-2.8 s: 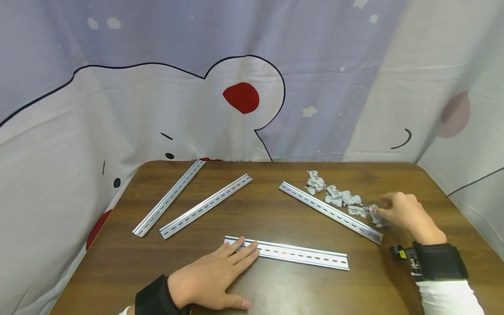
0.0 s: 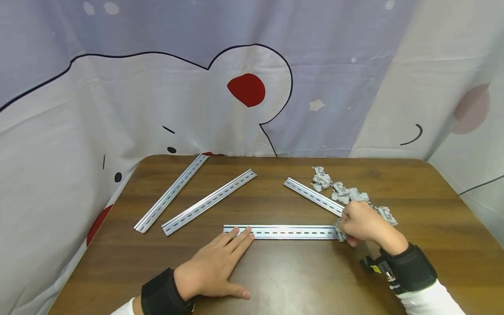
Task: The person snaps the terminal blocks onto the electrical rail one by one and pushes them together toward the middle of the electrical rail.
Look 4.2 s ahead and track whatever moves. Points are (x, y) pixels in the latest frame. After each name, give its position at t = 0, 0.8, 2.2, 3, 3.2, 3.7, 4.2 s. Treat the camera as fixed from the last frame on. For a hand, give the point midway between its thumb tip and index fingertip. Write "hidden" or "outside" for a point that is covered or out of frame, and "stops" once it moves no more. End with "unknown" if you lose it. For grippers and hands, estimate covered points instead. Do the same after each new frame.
grey terminal block: (340, 231) (339, 232) (275, 228) stops
right hand: (337, 228) (336, 228) (272, 224) (289, 211) (315, 195) (370, 181) (380, 207)

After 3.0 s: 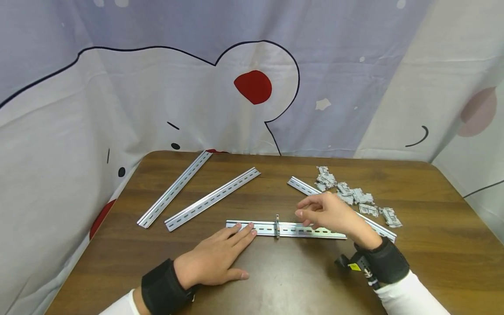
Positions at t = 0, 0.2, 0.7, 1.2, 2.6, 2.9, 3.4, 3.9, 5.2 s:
grey terminal block: (390, 216) (390, 216) (390, 216) (390, 216) (388, 211) (384, 209) (374, 205) (353, 223) (342, 229)
right hand: (293, 210) (320, 194) (376, 181) (385, 208) (381, 213) (379, 210) (365, 202) (346, 218) (338, 218)

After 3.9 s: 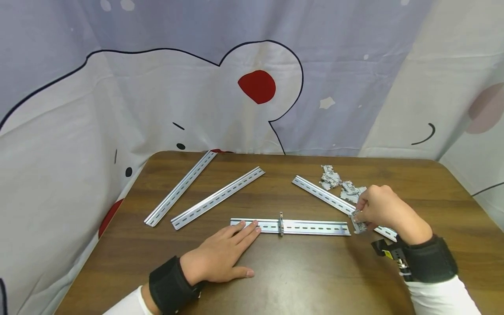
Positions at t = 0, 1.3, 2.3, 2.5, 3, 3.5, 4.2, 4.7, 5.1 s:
grey terminal block: (358, 221) (347, 228) (345, 226) (346, 225) (344, 225) (330, 224) (307, 223) (287, 222) (284, 222)
right hand: (351, 217) (343, 216) (346, 224) (345, 224) (342, 222) (329, 223) (305, 222) (286, 220) (281, 219)

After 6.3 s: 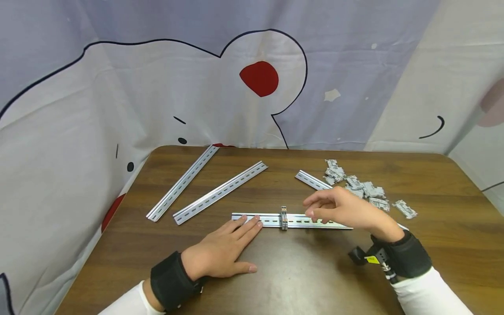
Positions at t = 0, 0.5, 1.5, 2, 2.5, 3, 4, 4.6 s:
grey terminal block: (406, 209) (406, 209) (406, 209) (406, 208) (408, 208) (403, 204) (365, 216) (351, 222)
right hand: (302, 208) (339, 189) (403, 200) (402, 209) (402, 205) (393, 198) (358, 211) (347, 213)

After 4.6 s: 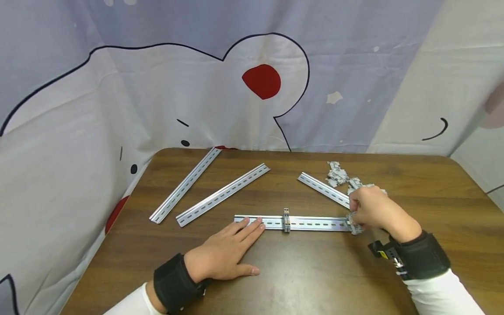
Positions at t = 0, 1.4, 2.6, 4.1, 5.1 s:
grey terminal block: (354, 224) (354, 222) (325, 221) (290, 220) (291, 202)
right hand: (350, 215) (352, 217) (321, 217) (288, 214) (333, 228)

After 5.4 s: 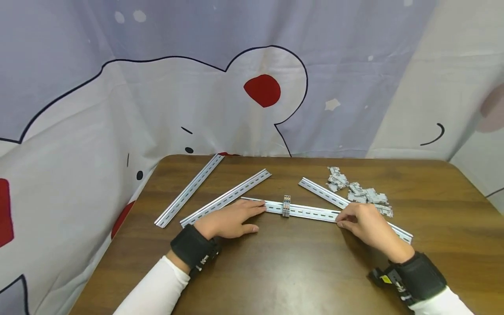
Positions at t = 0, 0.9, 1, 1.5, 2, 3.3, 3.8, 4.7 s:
slotted metal DIN rail: (352, 207) (352, 207) (351, 206) (347, 207) (340, 200) (305, 231) (304, 240) (305, 239)
left hand: (260, 217) (301, 174) (304, 176) (296, 184) (290, 179) (246, 231) (250, 233) (265, 250)
right hand: (332, 221) (393, 232) (393, 233) (392, 231) (381, 217) (354, 233) (352, 244) (377, 206)

